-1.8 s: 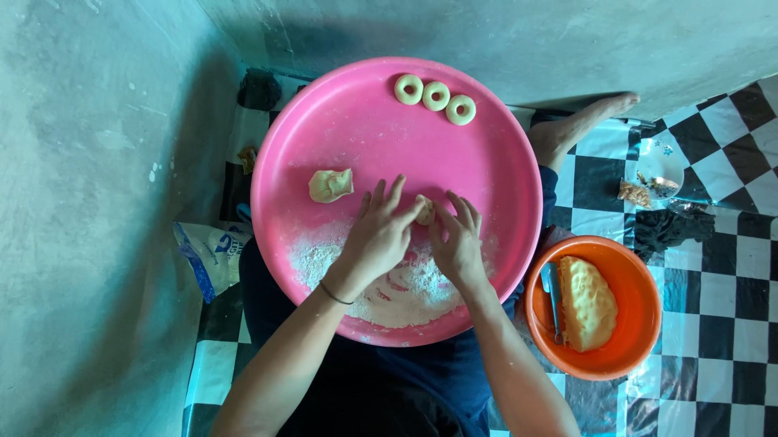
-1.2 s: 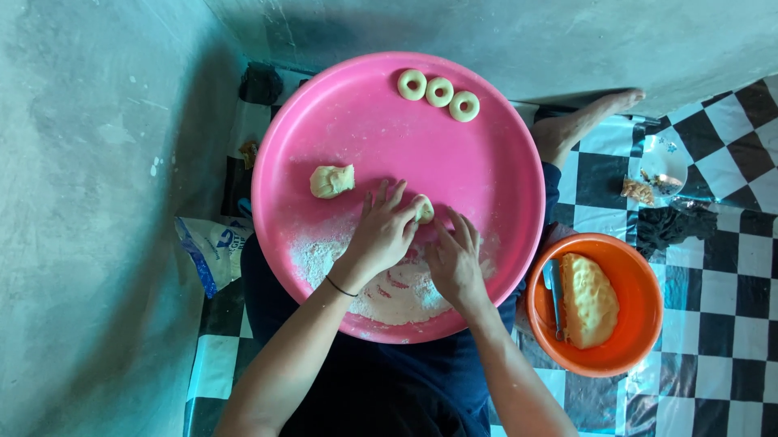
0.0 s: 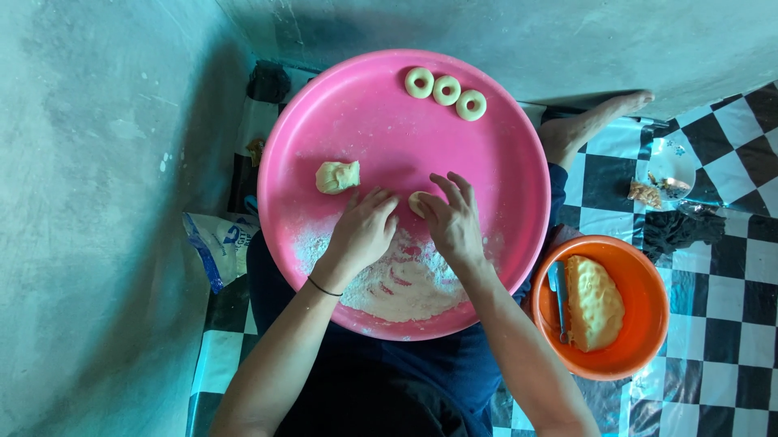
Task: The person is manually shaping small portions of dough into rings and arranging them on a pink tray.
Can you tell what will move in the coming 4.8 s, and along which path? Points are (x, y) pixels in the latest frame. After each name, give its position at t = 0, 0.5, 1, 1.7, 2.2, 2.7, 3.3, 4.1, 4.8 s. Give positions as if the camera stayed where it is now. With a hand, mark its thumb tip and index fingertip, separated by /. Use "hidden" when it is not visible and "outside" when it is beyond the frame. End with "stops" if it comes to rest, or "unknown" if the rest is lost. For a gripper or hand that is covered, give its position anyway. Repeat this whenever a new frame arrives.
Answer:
left hand: (396, 217)/(400, 199) (397, 232)/(402, 198) (398, 227)/(417, 205) (383, 218)/(393, 201) (386, 218)/(393, 200) (388, 217)/(394, 200) (394, 228)/(404, 200) (383, 222)/(389, 192) (385, 216)/(389, 194)
right hand: (419, 202)/(422, 195) (426, 213)/(428, 185) (424, 227)/(419, 201) (412, 208)/(415, 200) (425, 213)/(427, 189) (422, 203)/(424, 195) (427, 226)/(438, 198) (423, 219)/(417, 204) (433, 215)/(431, 194)

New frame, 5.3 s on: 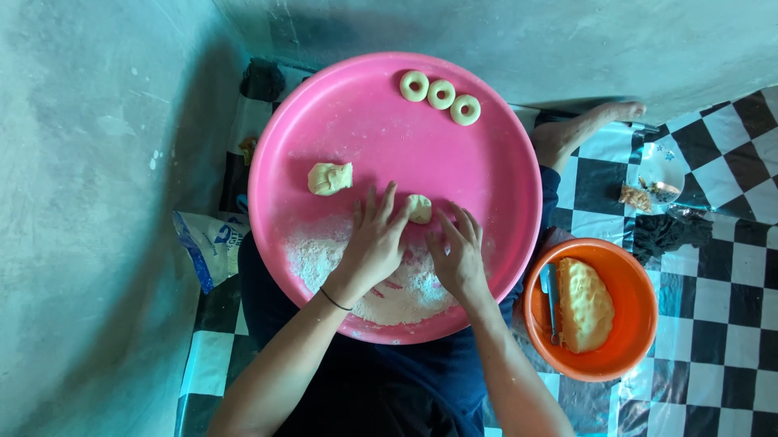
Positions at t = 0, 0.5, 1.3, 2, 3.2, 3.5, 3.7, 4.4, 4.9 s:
left hand: (398, 238)/(411, 201) (383, 201)/(396, 180) (385, 217)/(396, 191) (394, 218)/(408, 192) (386, 210)/(397, 193) (391, 219)/(401, 199) (390, 224)/(409, 198) (390, 225)/(407, 217) (390, 221)/(405, 197)
right hand: (428, 230)/(436, 206) (402, 230)/(416, 204) (422, 203)/(423, 194) (451, 223)/(464, 184) (422, 206)/(422, 202) (434, 221)/(423, 209) (429, 221)/(432, 212) (412, 215)/(418, 200) (415, 223)/(418, 197)

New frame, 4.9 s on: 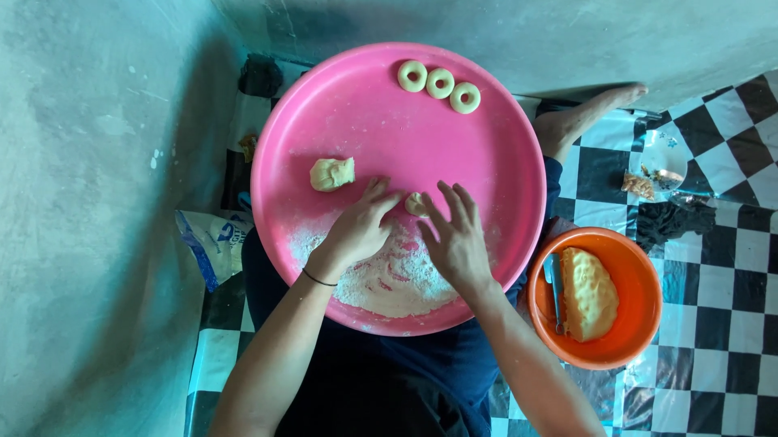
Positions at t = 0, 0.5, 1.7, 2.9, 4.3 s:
left hand: (392, 218)/(407, 194) (401, 227)/(417, 200) (392, 209)/(411, 184) (387, 215)/(392, 187) (386, 214)/(396, 194)
right hand: (418, 219)/(421, 193) (426, 219)/(431, 195) (412, 234)/(413, 208) (422, 210)/(439, 193) (422, 205)/(426, 201)

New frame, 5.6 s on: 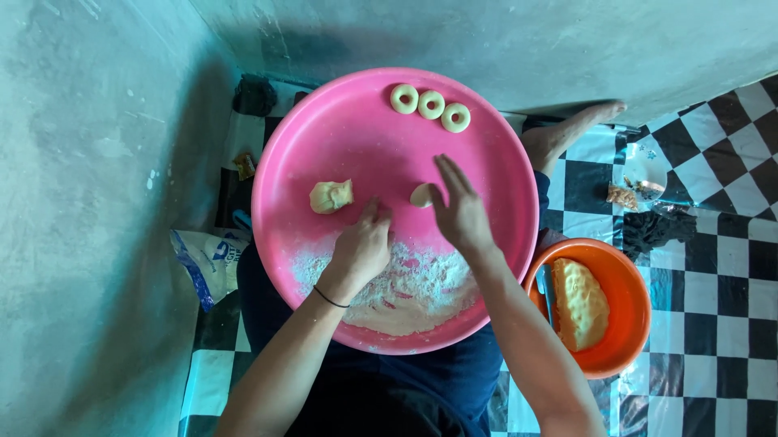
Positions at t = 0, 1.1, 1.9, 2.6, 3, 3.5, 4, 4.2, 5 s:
small piece of dough: (423, 195) hidden hidden hidden hidden hidden hidden (426, 213) (428, 204)
left hand: (390, 232)/(389, 212) (389, 234)/(387, 214) (389, 229)/(386, 213) (387, 229)/(381, 225) (304, 130)/(310, 118) (278, 168)/(262, 136) (279, 168)/(267, 141) (280, 170)/(269, 143) (377, 214)/(376, 170)
right hand: (434, 186)/(434, 157) (404, 209)/(395, 184) (416, 195)/(416, 174) (399, 220)/(389, 198) (414, 218)/(407, 197) (402, 218)/(387, 201) (405, 222)/(387, 195) (420, 215)/(414, 191) (423, 204)/(423, 182)

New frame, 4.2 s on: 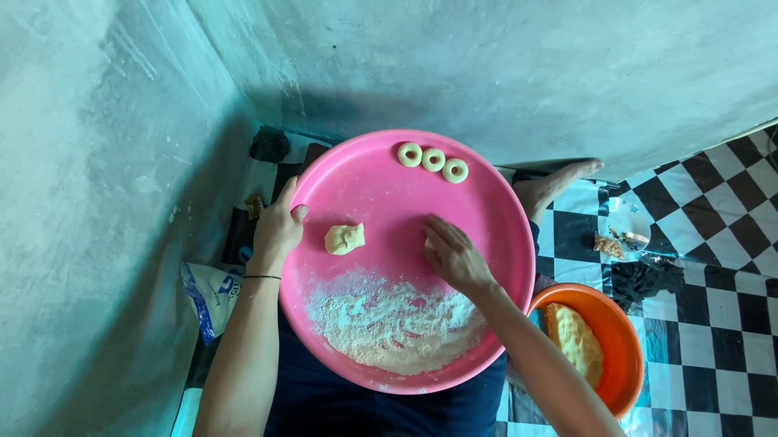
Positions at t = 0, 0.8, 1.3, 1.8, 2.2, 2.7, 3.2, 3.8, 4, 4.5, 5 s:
left hand: (303, 204)/(295, 182) (388, 246)/(388, 207) (389, 247)/(389, 206) (388, 240)/(389, 206) (385, 238)/(389, 205) (387, 237)/(390, 204) (387, 237)/(391, 204) (390, 237)/(392, 207) (389, 231)/(392, 205) stops
right hand: (427, 248)/(422, 226) (430, 237)/(430, 218) (433, 231)/(435, 215) (432, 238)/(433, 221) (423, 259)/(413, 249) (420, 258)/(410, 242) (419, 255)/(410, 239) (431, 249)/(423, 234) (419, 229)/(417, 208) (420, 224)/(420, 207) (431, 222)/(436, 202)

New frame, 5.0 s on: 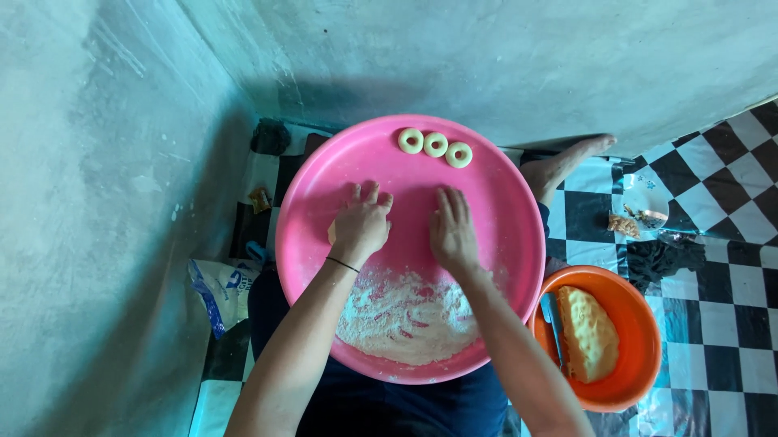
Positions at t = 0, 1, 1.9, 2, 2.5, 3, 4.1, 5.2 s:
right hand: (432, 212)/(436, 191) (432, 220)/(435, 207) (429, 248)/(417, 231) (439, 225)/(438, 212) (437, 246)/(434, 226) (423, 254)/(413, 235) (424, 251)/(414, 236) (430, 242)/(431, 227)

